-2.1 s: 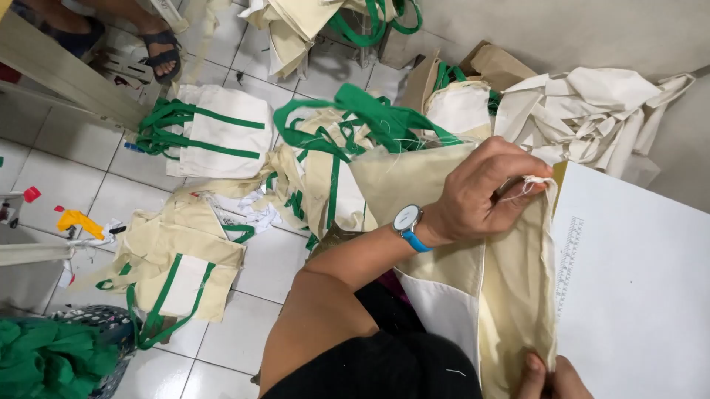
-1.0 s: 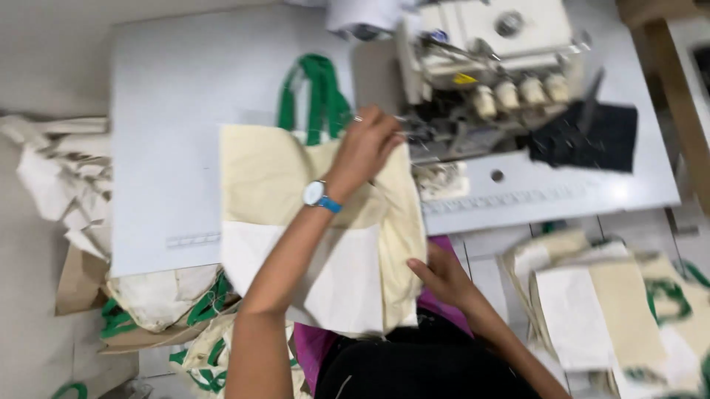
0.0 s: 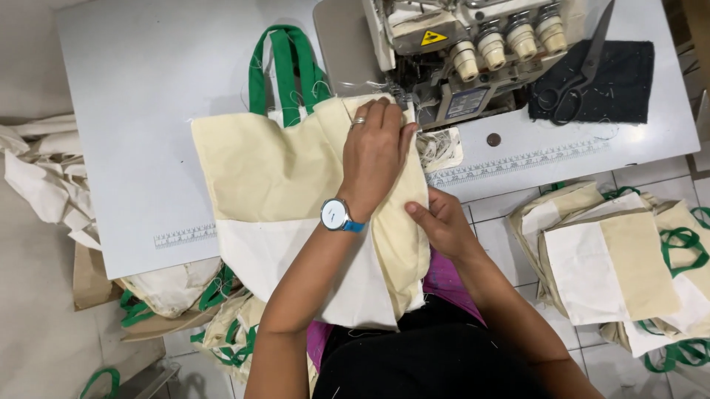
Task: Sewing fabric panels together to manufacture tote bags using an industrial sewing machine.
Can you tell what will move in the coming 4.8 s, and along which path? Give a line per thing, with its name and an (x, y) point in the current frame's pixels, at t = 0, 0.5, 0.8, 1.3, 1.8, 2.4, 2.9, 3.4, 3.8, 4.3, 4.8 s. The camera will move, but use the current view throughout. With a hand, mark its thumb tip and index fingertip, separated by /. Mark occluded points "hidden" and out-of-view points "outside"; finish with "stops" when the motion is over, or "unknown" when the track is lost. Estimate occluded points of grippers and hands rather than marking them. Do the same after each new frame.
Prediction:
cream and white tote bag with green handles: (311, 213) (312, 207) (318, 191) (317, 166) (312, 155) (296, 122) (286, 96) (274, 80) (256, 69) (252, 132) (254, 129)
left hand: (416, 123)/(398, 114) (389, 146)/(395, 108) (381, 124)/(383, 85) (357, 77)/(365, 51) (395, 156)/(398, 129) (377, 101)/(375, 72) (406, 175)/(403, 171) (391, 136)/(396, 129) (377, 93)/(381, 90) (352, 98)/(344, 79) (324, 80)/(331, 61)
right hand: (407, 197)/(404, 205) (408, 185)/(404, 188) (412, 170)/(400, 159) (402, 163)/(389, 151) (412, 186)/(403, 184) (403, 149)/(392, 164) (410, 169)/(401, 172) (411, 152)/(406, 159) (408, 175)/(402, 175) (344, 184)/(344, 171) (332, 183)/(326, 183)

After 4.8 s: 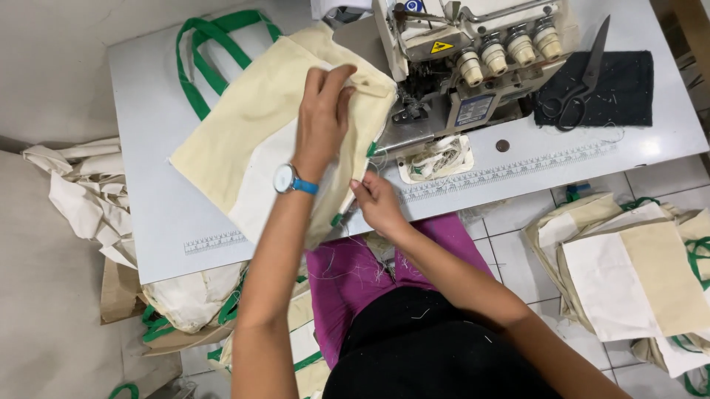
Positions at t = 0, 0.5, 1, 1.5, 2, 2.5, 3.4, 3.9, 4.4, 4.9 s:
cream and white tote bag with green handles: (283, 133) (311, 203) (328, 206) (334, 203) (336, 195) (346, 184) (338, 152) (333, 133) (326, 120) (322, 110)
left hand: (347, 86)/(353, 68) (387, 140)/(394, 121) (395, 144)/(404, 120) (392, 124)/(405, 109) (402, 149)/(401, 131) (390, 118)/(395, 93) (369, 63)/(377, 48) (362, 35)/(372, 27) (445, 190)/(438, 183) (411, 173)/(421, 161)
right hand: (351, 185)/(346, 185) (393, 218)/(379, 211) (427, 173)/(436, 135) (423, 128)/(420, 116) (418, 177)/(413, 177) (423, 155)/(417, 153) (424, 159)/(418, 156) (417, 168)/(412, 152) (422, 180)/(422, 178) (423, 157)/(419, 165)

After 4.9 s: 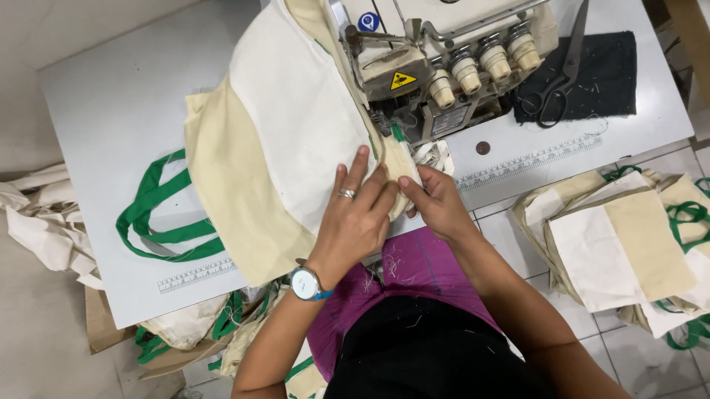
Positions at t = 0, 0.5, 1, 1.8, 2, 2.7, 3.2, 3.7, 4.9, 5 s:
cream and white tote bag with green handles: (283, 139) (275, 131) (268, 114) (242, 158) (244, 181) (265, 207) (310, 240) (319, 236) (312, 200) (311, 192)
left hand: (387, 202)/(397, 185) (398, 195)/(403, 182) (374, 164)/(383, 156) (335, 122)/(337, 105) (344, 150)/(345, 122) (329, 134)/(336, 127) (367, 163)/(370, 137) (370, 169)/(369, 135) (375, 168)/(383, 146) (400, 205)/(392, 183)
right hand: (400, 177)/(397, 184) (400, 177)/(393, 178) (401, 168)/(400, 176) (406, 195)/(411, 188) (356, 217)/(349, 211) (339, 221)/(326, 232) (394, 238)/(381, 240) (406, 227)/(396, 229) (401, 207)/(386, 199) (404, 208)/(392, 203)

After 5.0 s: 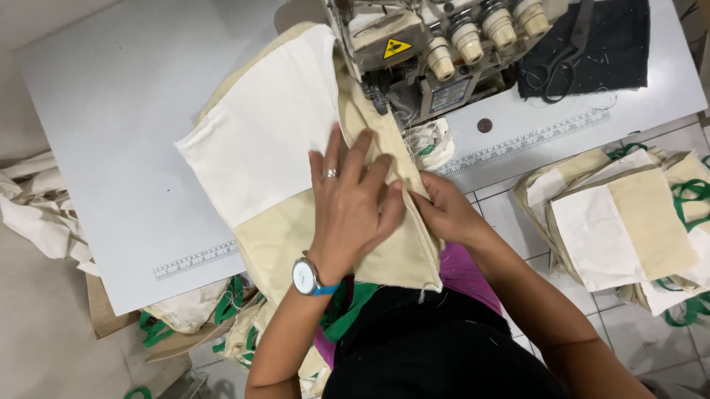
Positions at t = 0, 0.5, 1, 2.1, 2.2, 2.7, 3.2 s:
cream and white tote bag with green handles: (305, 172) (300, 150) (283, 128) (270, 98) (266, 88) (242, 86) (230, 120)
large black scissors: (570, 53) (570, 53) (570, 53) (570, 53) (570, 53) (571, 41) (613, 71)
left hand: (399, 183)/(390, 161) (359, 153)/(372, 131) (343, 108)/(358, 89) (366, 155)/(382, 139) (358, 147)/(377, 132) (327, 102)/(346, 81) (314, 120)/(307, 86)
right hand: (403, 187)/(391, 183) (399, 165)/(394, 175) (388, 151)/(385, 157) (398, 143)/(395, 157) (406, 147)/(403, 157) (539, 79)/(558, 86) (558, 135)/(556, 141)

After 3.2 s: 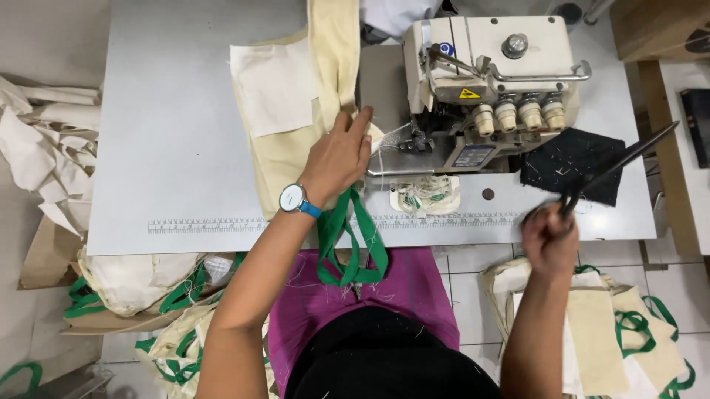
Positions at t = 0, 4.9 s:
cream and white tote bag with green handles: (300, 111) outside
large black scissors: (599, 177) (618, 182)
left hand: (367, 135)/(370, 109) (392, 273)/(404, 280)
right hand: (549, 215)/(546, 220) (475, 239)/(468, 223)

